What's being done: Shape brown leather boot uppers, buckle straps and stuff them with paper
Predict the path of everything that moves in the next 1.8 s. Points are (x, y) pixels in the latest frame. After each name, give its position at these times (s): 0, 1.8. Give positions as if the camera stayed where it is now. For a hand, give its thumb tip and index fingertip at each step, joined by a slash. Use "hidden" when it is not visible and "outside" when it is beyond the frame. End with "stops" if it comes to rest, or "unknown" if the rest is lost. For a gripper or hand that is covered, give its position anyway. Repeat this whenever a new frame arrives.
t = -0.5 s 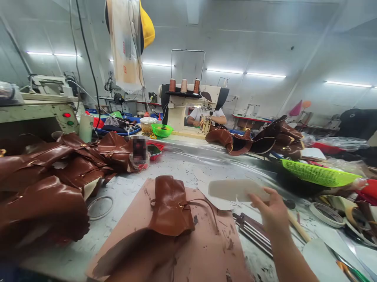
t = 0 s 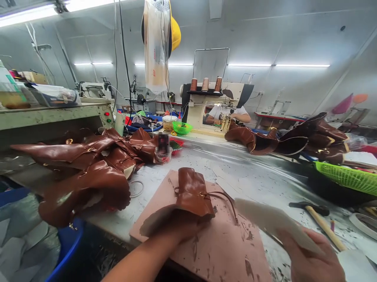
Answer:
white paper piece: (274, 222) (189, 234)
left hand: (208, 222)/(205, 202) (206, 264)/(208, 235)
right hand: (266, 229)/(270, 226) (205, 234)/(195, 221)

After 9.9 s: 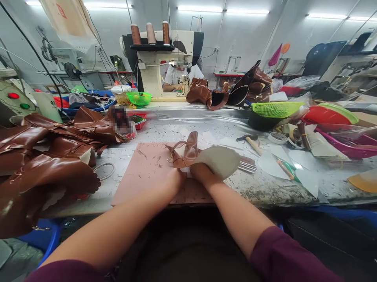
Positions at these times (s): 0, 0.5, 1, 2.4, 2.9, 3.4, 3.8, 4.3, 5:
brown leather boot upper with buckle strap: hidden (196, 152) (148, 159) (191, 178) (197, 178) (197, 178) (190, 179) (191, 185) (189, 188)

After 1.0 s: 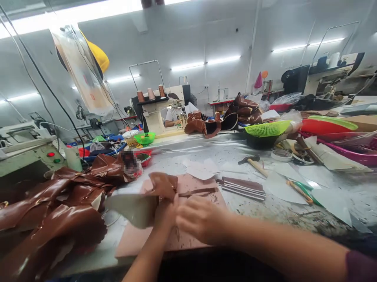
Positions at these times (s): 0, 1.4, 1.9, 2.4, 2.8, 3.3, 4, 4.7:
brown leather boot upper with buckle strap: (154, 197) (197, 214) (204, 214) (197, 217) (191, 218) (193, 225) stops
right hand: (183, 217)/(180, 222) (205, 194)/(203, 199) (223, 198)/(225, 195) (222, 191)/(218, 201) (198, 224)/(196, 225) (201, 216)/(201, 220) (196, 212)/(197, 218) (190, 201)/(191, 206)

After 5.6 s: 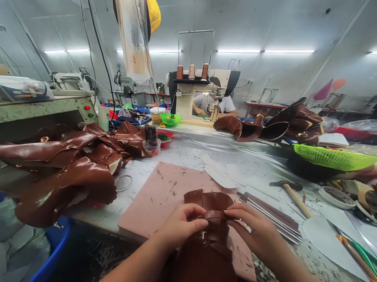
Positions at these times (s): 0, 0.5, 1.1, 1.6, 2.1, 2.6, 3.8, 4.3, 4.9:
brown leather boot upper with buckle strap: (207, 239) (209, 241) (203, 236) (210, 237) (214, 240) (216, 239) (214, 241) (216, 243) (210, 241)
left hand: (209, 224)/(206, 217) (210, 233)/(206, 218) (212, 228)/(206, 216) (215, 255)/(218, 236) (214, 235)/(217, 235) (215, 237)/(215, 233) (213, 234)/(215, 230) (213, 236)/(213, 233) (205, 233)/(204, 223)
right hand: (230, 218)/(223, 213) (220, 219)/(215, 217) (217, 232)/(217, 241) (223, 239)/(216, 236) (226, 213)/(220, 217) (216, 220)/(214, 222) (219, 212)/(214, 213) (213, 220)/(214, 224) (213, 223)/(208, 222)

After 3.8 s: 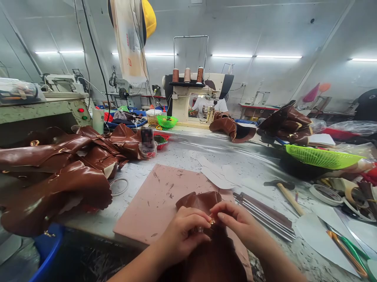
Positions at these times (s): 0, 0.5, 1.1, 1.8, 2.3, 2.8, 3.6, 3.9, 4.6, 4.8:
brown leather boot upper with buckle strap: (212, 243) (213, 245) (207, 243) (203, 241) (204, 240) (205, 242) (202, 244) stops
left hand: (211, 236)/(212, 232) (211, 239)/(211, 235) (203, 236)/(202, 225) (206, 226)/(204, 217) (206, 227)/(208, 215) (206, 226)/(203, 216) (203, 228)/(200, 216) (199, 231)/(197, 213) (202, 228)/(200, 220) (202, 221)/(200, 218)
right hand: (216, 214)/(211, 215) (211, 222)/(211, 226) (211, 225)/(205, 224) (213, 227)/(208, 224) (216, 215)/(210, 217) (214, 217)/(207, 214) (206, 217)/(200, 217) (205, 225)/(198, 215) (203, 218)/(204, 220) (203, 221)/(204, 221)

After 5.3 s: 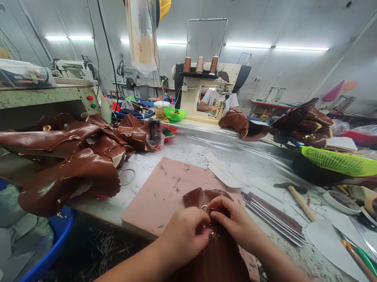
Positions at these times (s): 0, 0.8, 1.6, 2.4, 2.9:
left hand: (205, 227)/(210, 227) (211, 234)/(207, 226) (213, 227)/(217, 213) (213, 224)/(207, 211) (212, 229)/(215, 232)
right hand: (213, 212)/(209, 210) (220, 227)/(208, 207) (220, 216)/(220, 213) (217, 217)/(213, 211) (218, 223)/(212, 211)

